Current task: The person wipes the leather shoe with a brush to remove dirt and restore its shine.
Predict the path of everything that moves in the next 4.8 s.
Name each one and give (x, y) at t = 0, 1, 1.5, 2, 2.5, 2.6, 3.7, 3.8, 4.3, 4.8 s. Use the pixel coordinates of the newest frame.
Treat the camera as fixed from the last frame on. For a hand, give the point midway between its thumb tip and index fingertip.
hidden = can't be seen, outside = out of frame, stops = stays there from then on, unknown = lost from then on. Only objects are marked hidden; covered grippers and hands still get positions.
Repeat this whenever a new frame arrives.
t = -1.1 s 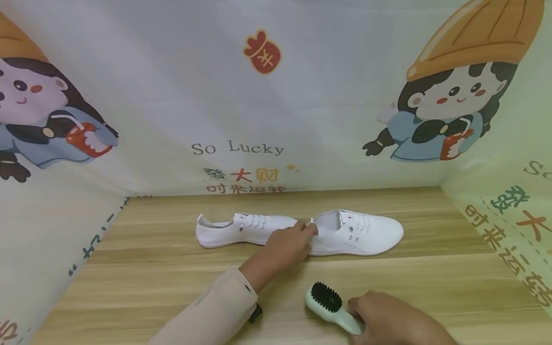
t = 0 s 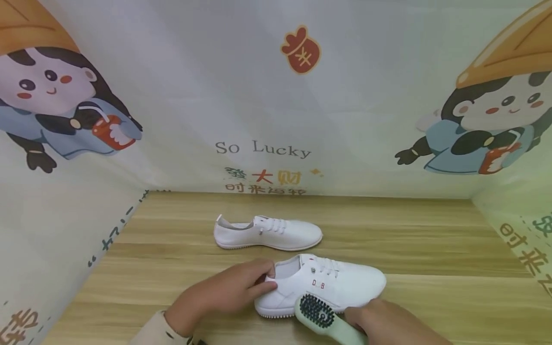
light green shoe brush: (332, 323) (327, 313) (325, 301) (316, 282) (312, 290) stops
left hand: (267, 277) (265, 267) (264, 266) (265, 266) (267, 262) (268, 262) (263, 261) (265, 260) (265, 263) (263, 270)
right hand: (332, 338) (331, 316) (332, 303) (318, 279) (310, 283) stops

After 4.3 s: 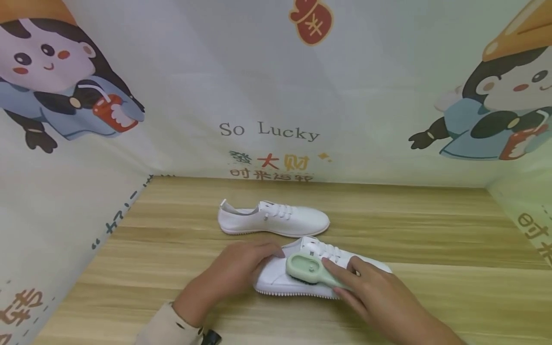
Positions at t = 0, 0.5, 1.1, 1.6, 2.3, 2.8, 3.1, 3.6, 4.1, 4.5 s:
white leather shoe: (321, 267) (322, 272) (323, 274) (321, 277) (315, 282) (315, 287) (316, 285) (315, 282) stops
light green shoe brush: (321, 272) (320, 275) (321, 277) (315, 283) (293, 286) (321, 286) (326, 286) (302, 286) (289, 285) (298, 283)
left hand: (270, 251) (268, 258) (275, 268) (265, 285) (264, 289) (262, 294) (262, 292) (263, 292) stops
right hand: (317, 269) (317, 271) (318, 272) (313, 278) (293, 282) (318, 278) (324, 277) (305, 283) (295, 283) (302, 278)

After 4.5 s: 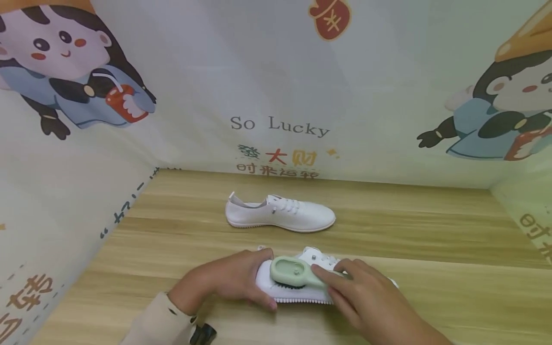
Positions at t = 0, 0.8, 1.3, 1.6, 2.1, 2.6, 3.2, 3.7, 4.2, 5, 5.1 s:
light green shoe brush: (306, 275) (336, 264) (314, 271) (303, 272) (303, 271) (322, 268) (317, 271) (306, 271) (317, 270) stops
left hand: (270, 280) (263, 271) (266, 274) stops
right hand: (310, 271) (336, 259) (319, 269) (308, 272) (308, 270) (326, 265) (321, 266) (311, 271) (320, 267) stops

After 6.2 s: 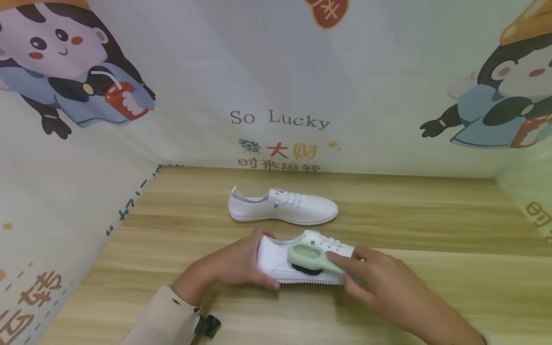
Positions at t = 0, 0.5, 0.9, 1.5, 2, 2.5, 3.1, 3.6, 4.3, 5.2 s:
light green shoe brush: (322, 262) (301, 265) (317, 263) (340, 261) (306, 263) (309, 265) (337, 265) (320, 265) (307, 263) (319, 263)
right hand: (325, 260) (305, 265) (320, 261) (342, 255) (309, 265) (312, 267) (338, 260) (322, 264) (313, 266) (326, 262)

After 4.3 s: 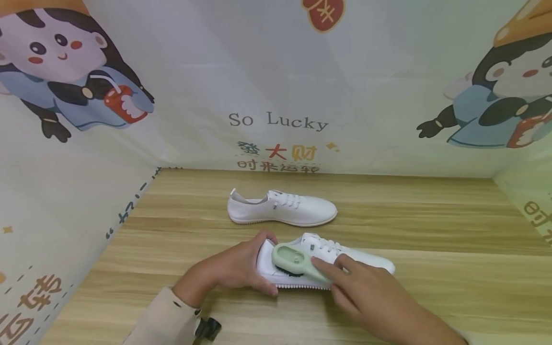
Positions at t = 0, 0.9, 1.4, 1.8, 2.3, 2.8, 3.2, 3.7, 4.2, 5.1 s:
light green shoe brush: (306, 264) (317, 264) (336, 264) (335, 263) (308, 265) (300, 266) (320, 266) (341, 266) (334, 267) (297, 266)
right hand: (312, 266) (325, 263) (342, 258) (343, 260) (317, 265) (311, 271) (327, 266) (351, 264) (342, 264) (305, 267)

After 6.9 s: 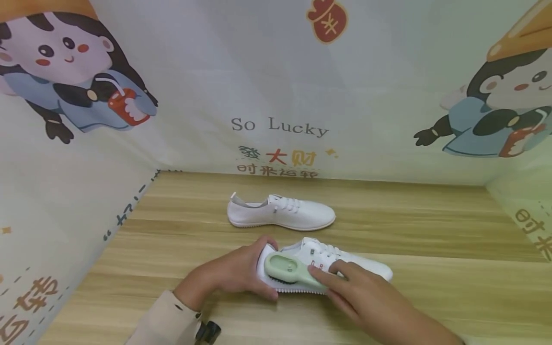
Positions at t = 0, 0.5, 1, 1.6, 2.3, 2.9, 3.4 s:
light green shoe brush: (300, 271) (334, 279) (365, 278) (334, 277) (299, 270) (354, 276) (340, 277)
right hand: (310, 274) (342, 279) (372, 278) (343, 274) (308, 270) (363, 279) (350, 276)

